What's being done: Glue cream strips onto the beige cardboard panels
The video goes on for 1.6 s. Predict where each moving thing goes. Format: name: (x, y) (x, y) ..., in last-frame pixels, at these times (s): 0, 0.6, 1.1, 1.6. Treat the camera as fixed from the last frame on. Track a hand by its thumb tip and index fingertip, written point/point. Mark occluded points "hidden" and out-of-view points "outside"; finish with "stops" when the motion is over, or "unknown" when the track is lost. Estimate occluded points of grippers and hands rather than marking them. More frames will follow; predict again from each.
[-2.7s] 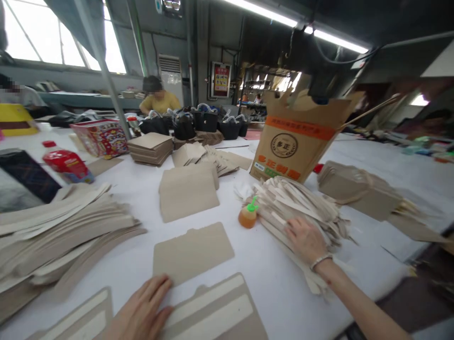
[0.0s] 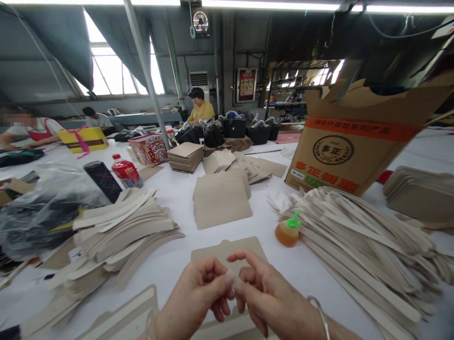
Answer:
cream strip: (235, 287) (226, 255) (226, 245) (225, 245)
left hand: (239, 276)/(232, 285) (198, 256)/(190, 272) (201, 248)/(194, 259) (199, 246)/(192, 258)
right hand: (234, 287)/(228, 266) (258, 245)/(263, 250) (254, 235)/(259, 242) (253, 236)/(258, 246)

